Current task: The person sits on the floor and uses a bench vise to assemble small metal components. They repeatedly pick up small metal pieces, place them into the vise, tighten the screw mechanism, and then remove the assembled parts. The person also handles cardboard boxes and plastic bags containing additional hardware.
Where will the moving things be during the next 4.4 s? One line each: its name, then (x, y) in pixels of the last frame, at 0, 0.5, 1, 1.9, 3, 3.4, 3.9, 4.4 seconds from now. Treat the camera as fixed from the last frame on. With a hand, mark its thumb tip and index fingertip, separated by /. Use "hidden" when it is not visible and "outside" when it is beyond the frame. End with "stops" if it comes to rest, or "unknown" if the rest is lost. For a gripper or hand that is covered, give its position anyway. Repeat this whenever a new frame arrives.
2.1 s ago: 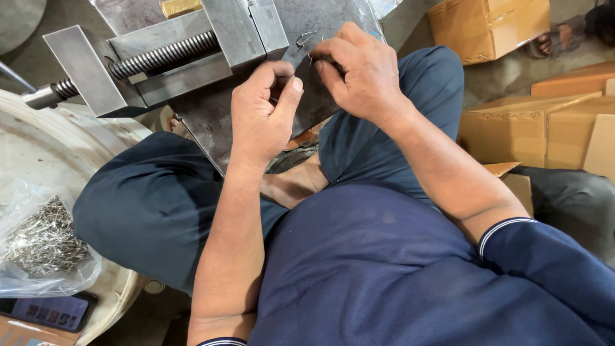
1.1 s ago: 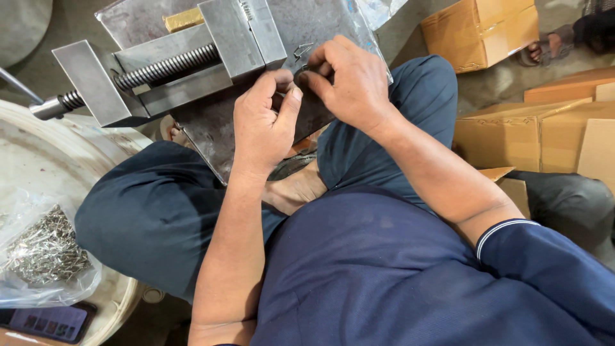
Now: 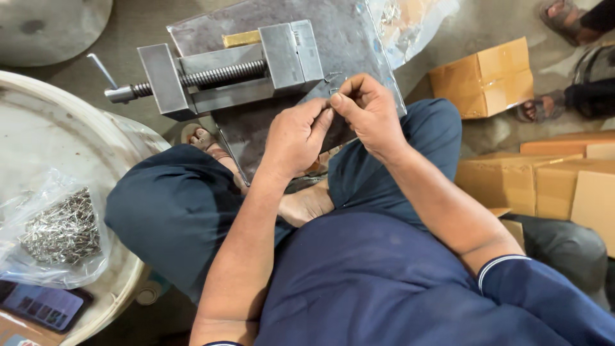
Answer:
small metal pin: (329, 101) (328, 59) (302, 42) hidden hidden hidden hidden hidden
left hand: (333, 113)/(332, 106) (330, 108)/(324, 97) (333, 110)/(326, 99) (326, 110)/(322, 96) (300, 116)/(295, 104) (302, 117)/(297, 104) (309, 119)/(304, 105) (301, 118)/(295, 105)
right hand: (335, 97)/(342, 96) (334, 60)/(339, 55) (309, 42)/(314, 35) (355, 91)/(358, 83) (320, 115)/(326, 104) (325, 110)/(330, 105) (409, 73)/(402, 32) (586, 24)/outside

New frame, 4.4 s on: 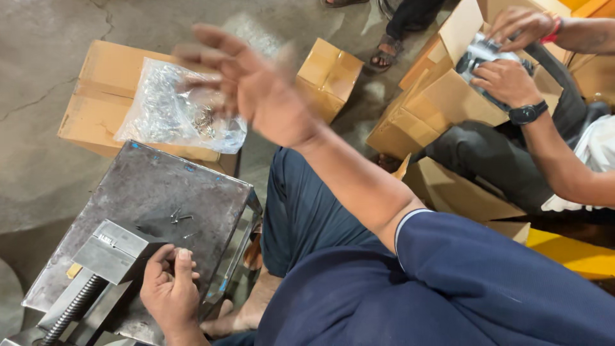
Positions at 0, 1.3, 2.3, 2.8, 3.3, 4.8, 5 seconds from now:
small metal pin: hidden hidden (184, 222) (176, 230) (160, 220) hidden hidden
left hand: (184, 252)/(175, 246) (187, 240)/(180, 235) (187, 236)/(181, 230) (188, 238)/(177, 231) (185, 233)/(173, 227) stops

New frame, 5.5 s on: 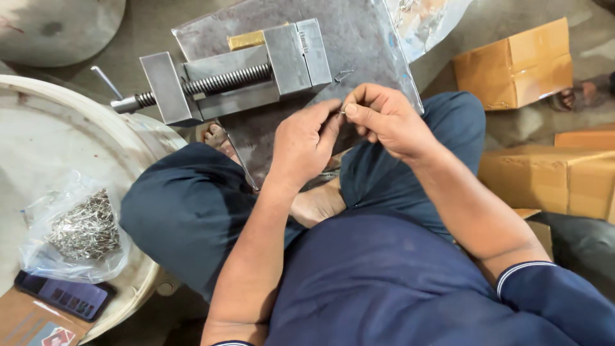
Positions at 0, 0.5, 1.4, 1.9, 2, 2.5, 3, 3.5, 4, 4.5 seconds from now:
small metal pin: (341, 112) (336, 85) (307, 44) (305, 39) (305, 38) (306, 41) hidden hidden hidden hidden
small metal pin: hidden hidden hidden hidden hidden hidden hidden (345, 85) (340, 100) (335, 103)
right hand: (351, 108)/(349, 109) (343, 86)/(348, 80) (314, 40)/(319, 34) (312, 36)/(318, 30) (312, 36)/(318, 31) (313, 41)/(317, 32) (336, 45)/(334, 34) (348, 90)/(350, 81) (352, 92)/(350, 94) (342, 103)/(345, 97)

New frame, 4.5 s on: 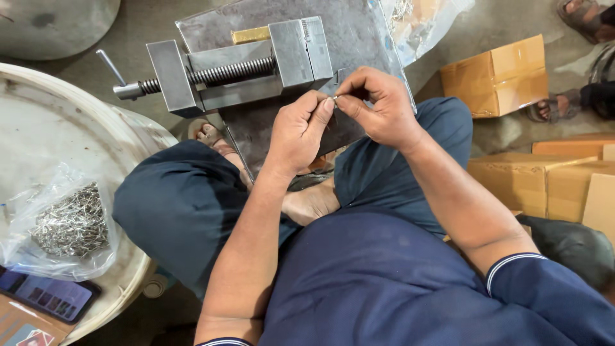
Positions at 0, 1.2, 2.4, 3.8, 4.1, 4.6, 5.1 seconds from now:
small metal pin: hidden hidden hidden hidden (339, 82) (343, 94) (338, 99)
right hand: (340, 98)/(343, 92) (348, 72)/(351, 64) (344, 101)/(344, 94) (348, 49)/(347, 40) (348, 81)/(350, 74) (353, 87)/(351, 90) (349, 93)/(345, 95)

